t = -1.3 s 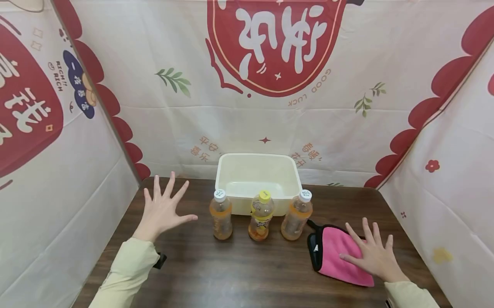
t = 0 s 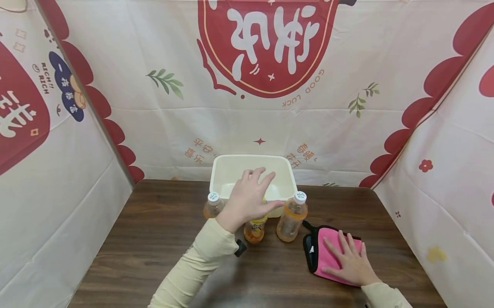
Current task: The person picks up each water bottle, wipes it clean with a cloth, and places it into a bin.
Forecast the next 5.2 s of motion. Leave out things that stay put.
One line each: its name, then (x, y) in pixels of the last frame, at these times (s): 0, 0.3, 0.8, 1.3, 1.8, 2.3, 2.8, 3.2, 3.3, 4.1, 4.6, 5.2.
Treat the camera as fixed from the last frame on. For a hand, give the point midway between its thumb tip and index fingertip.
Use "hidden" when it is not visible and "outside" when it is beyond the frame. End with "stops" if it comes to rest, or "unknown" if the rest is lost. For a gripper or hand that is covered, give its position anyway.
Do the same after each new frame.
pink cloth with black trim: (333, 254) (333, 254) (333, 254) (333, 254) (334, 252) (335, 250) (337, 245) (339, 241) (342, 237) (314, 215) (310, 231) (311, 237)
left hand: (287, 188) (300, 193) (306, 205) (303, 204) (302, 204) (306, 203) stops
right hand: (330, 252) (329, 254) (328, 254) (328, 254) (331, 254) (335, 250) (337, 247) (342, 241) (345, 240) (321, 212) (317, 226) (317, 227)

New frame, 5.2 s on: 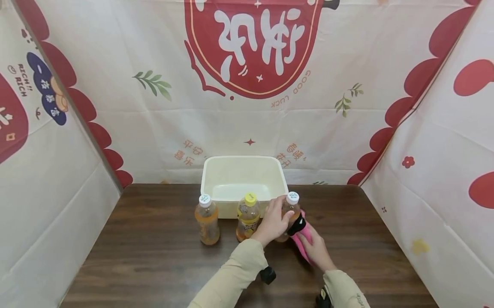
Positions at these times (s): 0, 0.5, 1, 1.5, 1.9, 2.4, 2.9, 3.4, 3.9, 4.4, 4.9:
pink cloth with black trim: (302, 234) (303, 211) (298, 241) (305, 211) (304, 216) (299, 242) (303, 209) (299, 243) (306, 246) (308, 213) (301, 238)
right hand: (308, 225) (309, 209) (302, 233) (311, 210) (309, 215) (304, 232) (308, 205) (302, 232) (312, 242) (314, 212) (306, 232)

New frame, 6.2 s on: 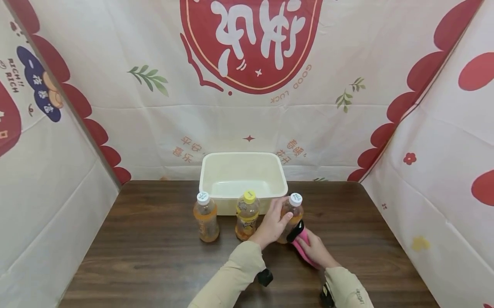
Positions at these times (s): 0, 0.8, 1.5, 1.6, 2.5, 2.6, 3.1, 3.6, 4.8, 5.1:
pink cloth with black trim: (303, 241) (308, 214) (304, 238) (307, 226) (301, 244) (301, 243) (309, 239) (307, 211) (308, 213) (308, 219)
right hand: (305, 231) (312, 213) (306, 229) (310, 223) (303, 235) (302, 236) (314, 237) (312, 208) (312, 211) (312, 219)

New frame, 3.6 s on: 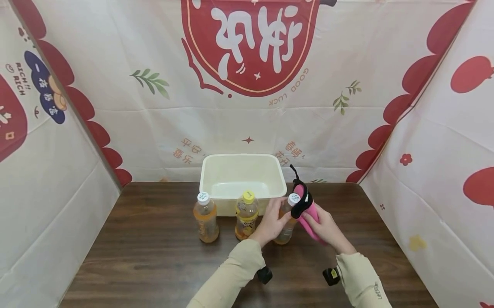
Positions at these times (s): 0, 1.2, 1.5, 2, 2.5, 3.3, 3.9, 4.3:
pink cloth with black trim: (306, 210) (306, 213) (306, 219) (302, 242) (306, 213) (303, 241) (307, 215) (302, 243)
right hand: (310, 208) (311, 211) (310, 219) (303, 235) (311, 211) (303, 233) (311, 213) (304, 234)

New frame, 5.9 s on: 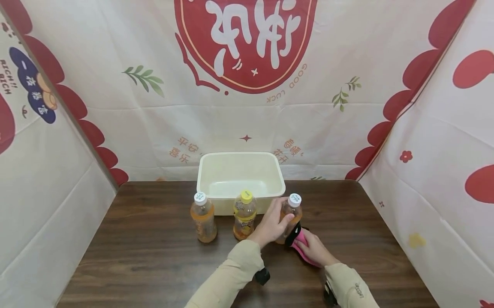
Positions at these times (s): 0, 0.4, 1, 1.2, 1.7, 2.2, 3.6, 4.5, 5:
pink cloth with black trim: (301, 243) (305, 231) (306, 223) (302, 239) (309, 226) (307, 223) (304, 231) (324, 238) (331, 244)
right hand: (300, 235) (308, 225) (310, 222) (303, 233) (312, 220) (310, 222) (308, 228) (331, 240) (329, 242)

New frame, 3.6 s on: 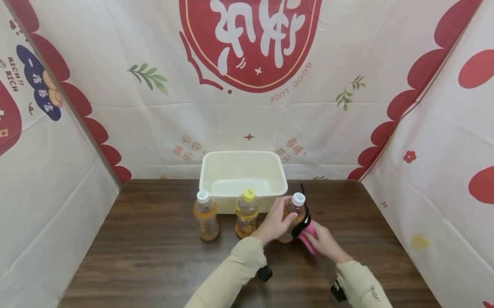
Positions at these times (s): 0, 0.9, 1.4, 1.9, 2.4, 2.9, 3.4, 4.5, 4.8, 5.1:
clear bottle with white cap and orange label: (291, 219) (292, 220) (292, 219) (292, 219) (292, 219) (293, 221) (287, 175) (269, 165) (267, 174) (268, 175)
pink cloth with black trim: (307, 230) (326, 237) (334, 243) (329, 246) stops
left hand: (302, 205) (304, 206) (304, 205) (303, 205) (303, 205) (305, 206) (300, 152) (279, 150) (278, 161) (278, 163)
right hand: (310, 227) (333, 239) (331, 242) (330, 221) (295, 190) (291, 193) (294, 186) (291, 193) stops

